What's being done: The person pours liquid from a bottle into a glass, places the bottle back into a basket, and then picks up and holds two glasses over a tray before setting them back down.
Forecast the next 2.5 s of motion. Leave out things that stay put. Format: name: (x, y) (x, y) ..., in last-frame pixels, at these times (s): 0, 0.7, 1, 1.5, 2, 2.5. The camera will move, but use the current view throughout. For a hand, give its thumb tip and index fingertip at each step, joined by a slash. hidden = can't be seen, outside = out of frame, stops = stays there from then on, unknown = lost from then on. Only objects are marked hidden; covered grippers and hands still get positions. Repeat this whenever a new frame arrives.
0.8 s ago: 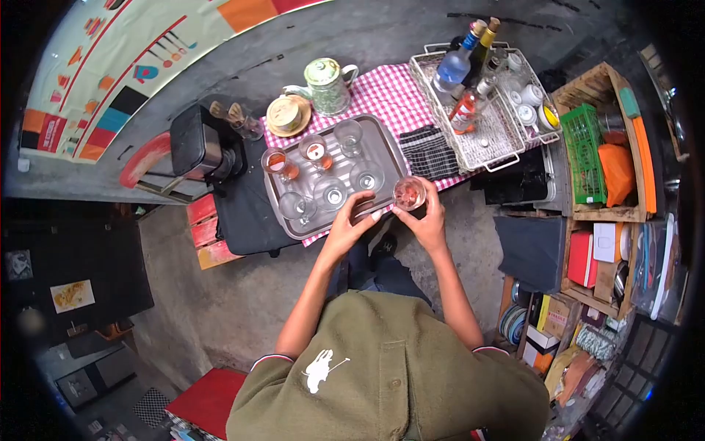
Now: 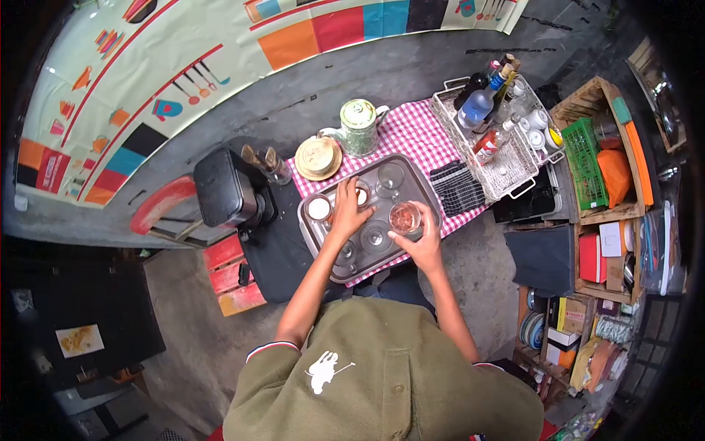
clear glass with reddish drink and ice: (405, 218) (392, 204) (395, 201) (400, 194) (398, 211) (391, 222)
clear glass with amber-red drink: (359, 195) (358, 196) (357, 196) (353, 186) (354, 202) (364, 215)
left hand: (374, 209)/(355, 176) (366, 209)/(348, 179) (365, 209)/(348, 180) (366, 202)/(342, 172) (371, 218)/(349, 182) (385, 237)/(363, 192)
right hand: (391, 235)/(410, 203) (376, 218)/(398, 189) (379, 214)/(400, 187) (382, 210)/(405, 178) (378, 230)/(404, 192) (373, 241)/(398, 203)

